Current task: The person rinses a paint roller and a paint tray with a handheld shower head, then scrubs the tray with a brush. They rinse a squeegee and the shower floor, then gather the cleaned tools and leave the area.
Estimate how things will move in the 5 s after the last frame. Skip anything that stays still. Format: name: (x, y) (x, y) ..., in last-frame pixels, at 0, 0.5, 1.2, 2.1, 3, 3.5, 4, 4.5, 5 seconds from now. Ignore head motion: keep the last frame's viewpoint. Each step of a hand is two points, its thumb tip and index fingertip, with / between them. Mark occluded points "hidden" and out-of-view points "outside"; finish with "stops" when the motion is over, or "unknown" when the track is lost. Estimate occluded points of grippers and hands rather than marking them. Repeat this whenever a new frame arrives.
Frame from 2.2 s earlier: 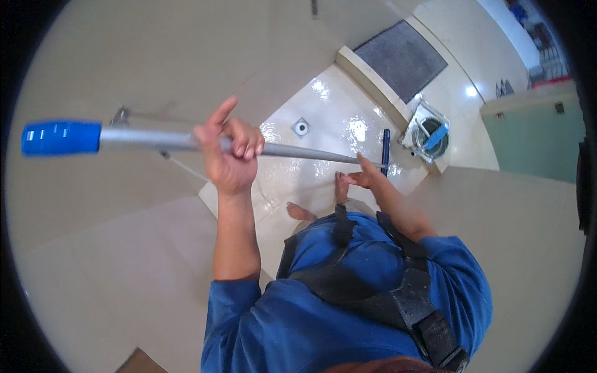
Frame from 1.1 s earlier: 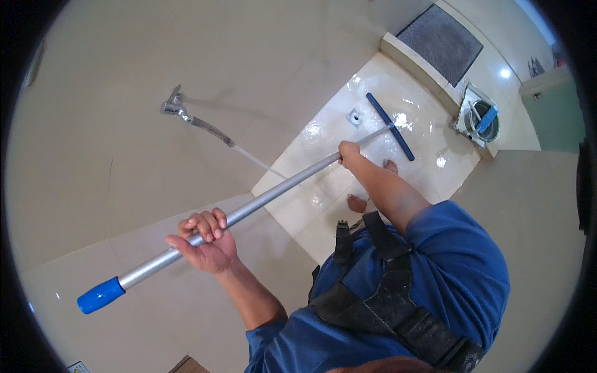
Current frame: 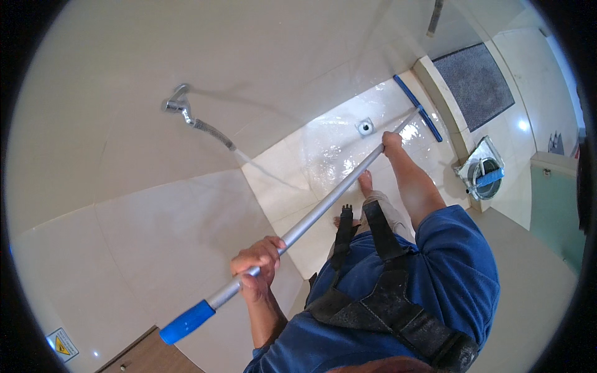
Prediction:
long-handled blue and silver floor squeegee: (334, 196) (316, 245) (314, 260) (342, 232) (386, 225) (365, 245) (353, 191) (344, 216) (346, 254)
left hand: (238, 280)/(262, 258) (241, 328)/(255, 316) (252, 369)/(256, 355) outside outside outside (230, 354)/(278, 336) (263, 367)/(283, 344) outside
right hand: (383, 135)/(382, 138) (359, 168)/(359, 173) (352, 182)/(353, 180) (341, 146)/(342, 146) (361, 151)/(359, 152) (360, 160)/(358, 164) (393, 135)/(392, 133) (372, 151)/(372, 153) (367, 179)/(369, 183)

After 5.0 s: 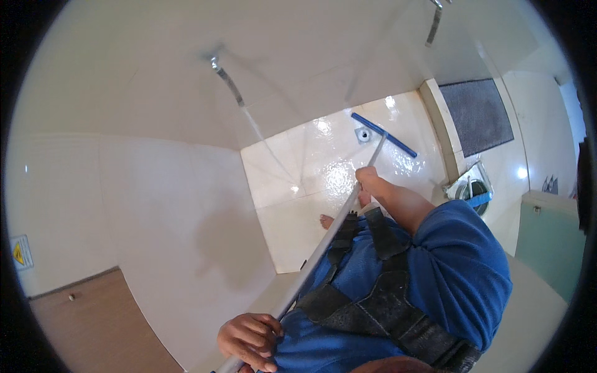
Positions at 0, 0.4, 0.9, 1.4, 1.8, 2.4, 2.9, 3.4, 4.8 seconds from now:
long-handled blue and silver floor squeegee: (331, 233) (337, 232) (317, 238) (353, 189) (368, 165) (298, 120) (285, 142) (301, 135) (297, 158)
left hand: outside/(270, 368) outside outside (89, 284)/(84, 201) (203, 79)/(281, 39) (118, 61)/(155, 34) (117, 76)/(147, 51) (176, 19)/(216, 18) (147, 190)/(176, 173)
right hand: (359, 177)/(360, 181) (363, 167)/(363, 168) (349, 179)/(347, 180) (377, 179)/(373, 179) (403, 180)/(400, 180) (348, 136)/(348, 139) (352, 170)/(352, 167) (349, 175)/(349, 173) (377, 136)/(376, 139)

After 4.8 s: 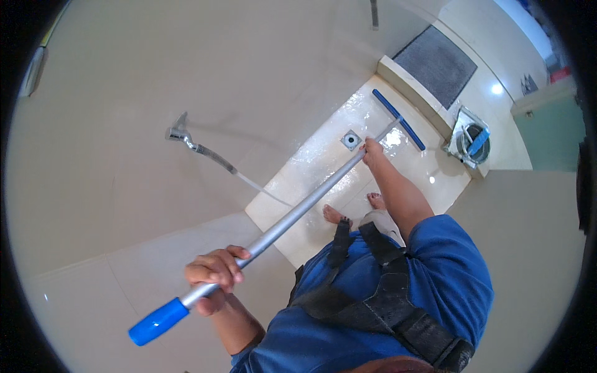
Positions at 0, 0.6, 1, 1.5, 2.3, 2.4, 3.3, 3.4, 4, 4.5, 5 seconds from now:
long-handled blue and silver floor squeegee: (312, 199) (342, 219) (333, 251) (364, 246) (310, 305) (292, 320) (220, 285) (224, 271) (293, 243) (362, 176) (368, 134)
left hand: (195, 307)/(216, 279) outside/(302, 347) outside outside unknown
right hand: (367, 137)/(367, 140) (355, 163)/(357, 162) (346, 185)/(346, 185) (382, 183)/(379, 184) (318, 238)/(320, 240) (306, 253)/(307, 253) (261, 239)/(262, 240) (267, 225)/(267, 227) (338, 188)/(339, 187) (409, 178)/(410, 178) (404, 149)/(404, 150)

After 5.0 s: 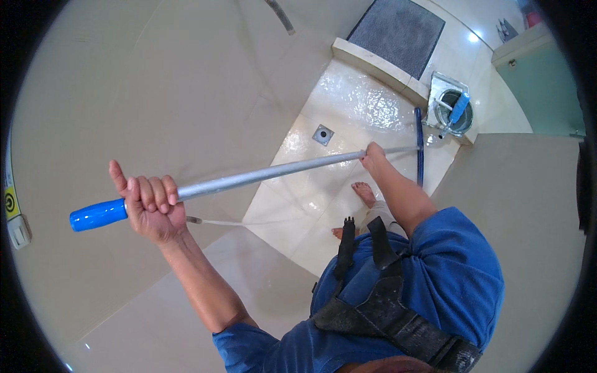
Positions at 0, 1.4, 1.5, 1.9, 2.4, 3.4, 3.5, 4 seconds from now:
long-handled blue and silver floor squeegee: (300, 166) (254, 268) (253, 267) (265, 278) (269, 300) (205, 346) (228, 333) (312, 270)
left hand: (130, 185)/(114, 160) (177, 353)/(163, 347) (178, 353)/(164, 348) (183, 368)/(164, 361) outside (219, 296)/(197, 299) (247, 267)/(216, 265) (305, 217)/(303, 208)
right hand: (368, 145)/(369, 145) (295, 194)/(295, 195) (294, 195)/(295, 195) (315, 203)/(315, 200) (301, 210)/(302, 207) outside/(138, 369) outside unknown

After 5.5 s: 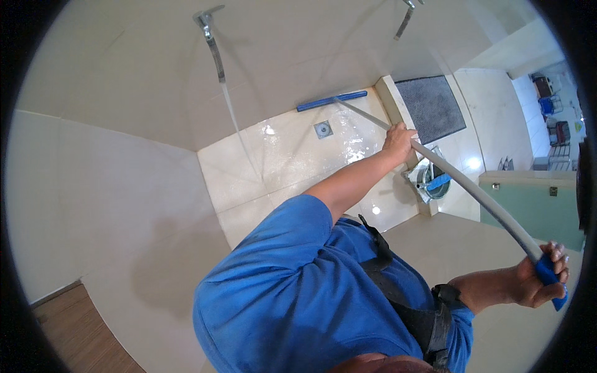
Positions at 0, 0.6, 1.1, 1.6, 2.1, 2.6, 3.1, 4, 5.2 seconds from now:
long-handled blue and silver floor squeegee: (434, 159) (420, 187) (398, 101) (412, 144) (473, 147) (451, 116) (399, 76) (254, 144) (185, 289)
left hand: (413, 143)/(415, 137) (400, 178)/(406, 174) (408, 109)/(408, 96) (406, 145)/(418, 139) (462, 76)/(454, 70) (429, 75)/(417, 75) (338, 27)/(329, 30) (78, 218)/(69, 189) (139, 340)/(145, 342)

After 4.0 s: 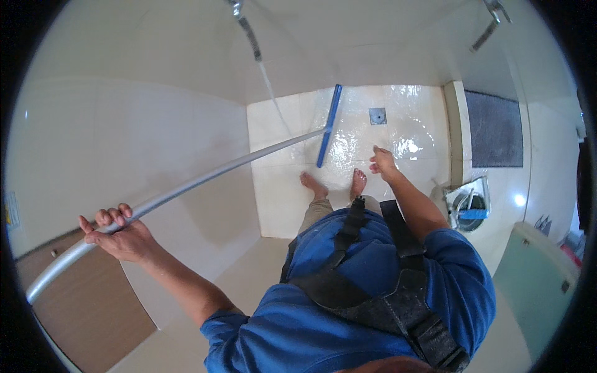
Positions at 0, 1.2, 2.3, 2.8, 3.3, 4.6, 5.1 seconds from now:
long-handled blue and silver floor squeegee: (238, 162) (179, 250) (194, 130) stops
left hand: (88, 242)/(83, 215) (137, 276)/(142, 277) (290, 98)/(300, 102) (279, 102)/(292, 96) (296, 84)/(298, 88) (229, 103)/(244, 89) (240, 111)/(254, 101)
right hand: (375, 146)/(373, 151) (352, 129)/(358, 129) (295, 107)/(300, 105) (269, 102)/(275, 104) (250, 137)/(246, 135) (261, 80)/(260, 89) (261, 94)/(258, 105)

